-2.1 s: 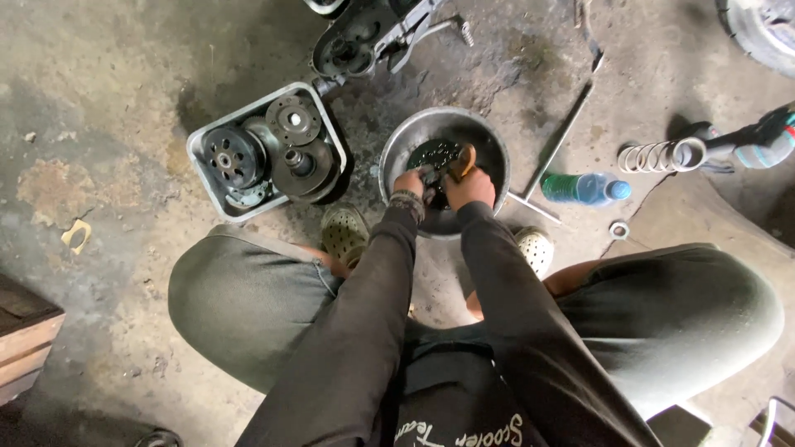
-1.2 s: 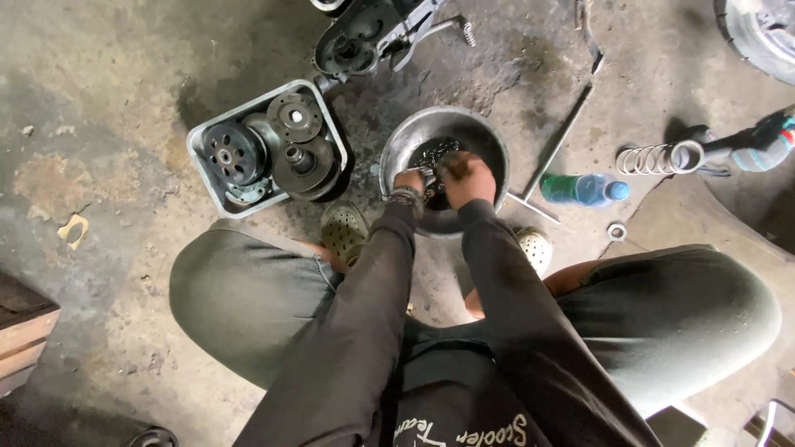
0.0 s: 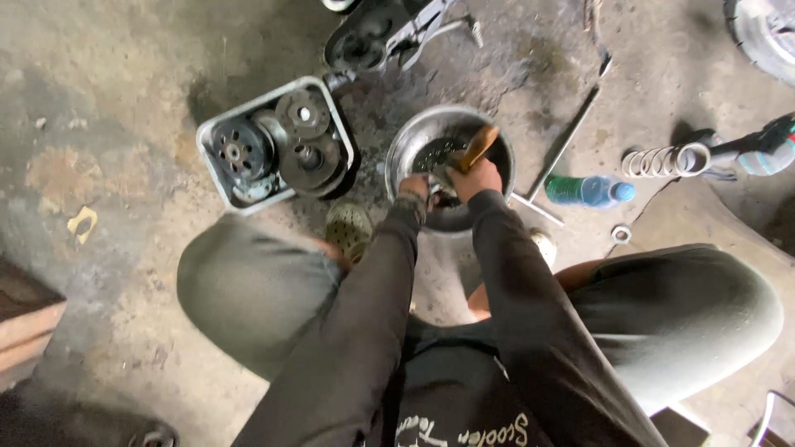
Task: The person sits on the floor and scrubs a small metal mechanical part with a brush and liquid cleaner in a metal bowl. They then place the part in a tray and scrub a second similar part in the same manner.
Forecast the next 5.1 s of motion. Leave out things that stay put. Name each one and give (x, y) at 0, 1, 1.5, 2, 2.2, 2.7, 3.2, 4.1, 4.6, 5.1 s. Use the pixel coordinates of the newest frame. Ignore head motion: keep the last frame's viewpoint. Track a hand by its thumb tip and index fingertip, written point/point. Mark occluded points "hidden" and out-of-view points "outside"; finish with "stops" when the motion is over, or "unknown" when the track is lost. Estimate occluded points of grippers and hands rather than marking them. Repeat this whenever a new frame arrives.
wooden-handled brush: (470, 155) (471, 168) (468, 170) (472, 168) (460, 168) (464, 169) (480, 171) (480, 181) (486, 184) (449, 188)
small metal mechanical part: (437, 187) (427, 179) (416, 172) (418, 177) (422, 181) (425, 174) (430, 171) (429, 177) (427, 177) (422, 175)
left hand: (427, 176)/(424, 189) (410, 161)/(418, 168) (393, 152)/(418, 157) (407, 163)/(419, 162) (410, 164)/(418, 171) (418, 156)/(430, 157) (419, 158)/(430, 159) (419, 153)/(431, 157) (418, 152)/(427, 160) (414, 146)/(424, 166)
right hand: (446, 169)/(459, 159) (453, 168)/(467, 153) (443, 172)/(459, 165) (442, 167)/(450, 156) (439, 173)/(451, 164) (435, 177)/(451, 166) (442, 170)/(458, 155) (446, 185)/(451, 167) (447, 185)/(454, 167) (436, 190)/(453, 186)

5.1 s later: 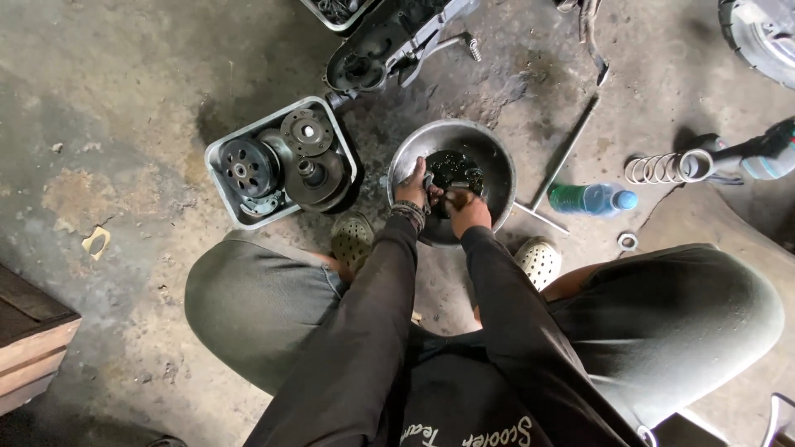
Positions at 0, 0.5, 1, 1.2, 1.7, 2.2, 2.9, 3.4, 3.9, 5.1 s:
wooden-handled brush: (458, 197) (460, 184) (454, 185) (452, 187) (469, 191) (472, 187) (469, 186) (473, 194) (463, 190) (473, 187)
left hand: (423, 157)/(433, 176) (426, 171)/(426, 176) (431, 162)/(422, 169) (428, 164)/(430, 169) (428, 167)/(429, 168) (424, 167)/(425, 166) (415, 163)/(425, 175) (410, 158)/(427, 171) (409, 168)/(418, 182) (403, 167)/(427, 180)
right hand: (445, 199)/(463, 195) (452, 190)/(462, 168) (440, 192)/(455, 181) (437, 193)/(451, 176) (447, 185)/(458, 170) (447, 188)/(456, 177) (440, 185)/(452, 171) (454, 192)/(472, 184) (435, 193)/(445, 178) (458, 185)/(479, 172)

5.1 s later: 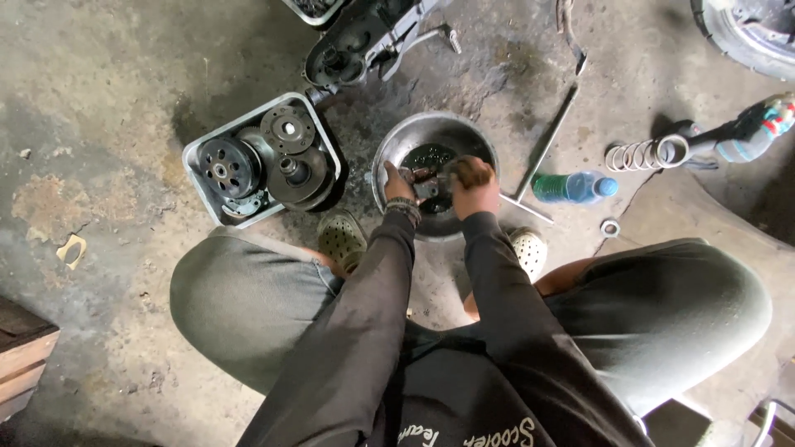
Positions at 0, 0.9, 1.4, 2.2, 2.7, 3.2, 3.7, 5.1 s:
wooden-handled brush: (460, 175) (481, 168) (456, 168) (477, 163) (482, 163) (489, 175) (459, 173) (471, 174)
small metal mechanical part: (424, 187) (427, 175) (424, 177) (426, 186) (421, 171) (416, 172) (411, 165) (409, 166)
left hand: (389, 157)/(413, 170) (393, 154)/(415, 175) (398, 145)/(418, 164) (400, 144)/(432, 161) (382, 142)/(421, 158) (389, 152)/(408, 165) (422, 157)/(414, 156) (416, 166)/(411, 158)
right hand: (445, 173)/(465, 160) (456, 175)/(453, 156) (435, 171)/(429, 157) (449, 174)/(449, 157) (459, 171)/(468, 157) (463, 169)/(484, 158) (443, 180)/(455, 172) (462, 170)/(474, 169)

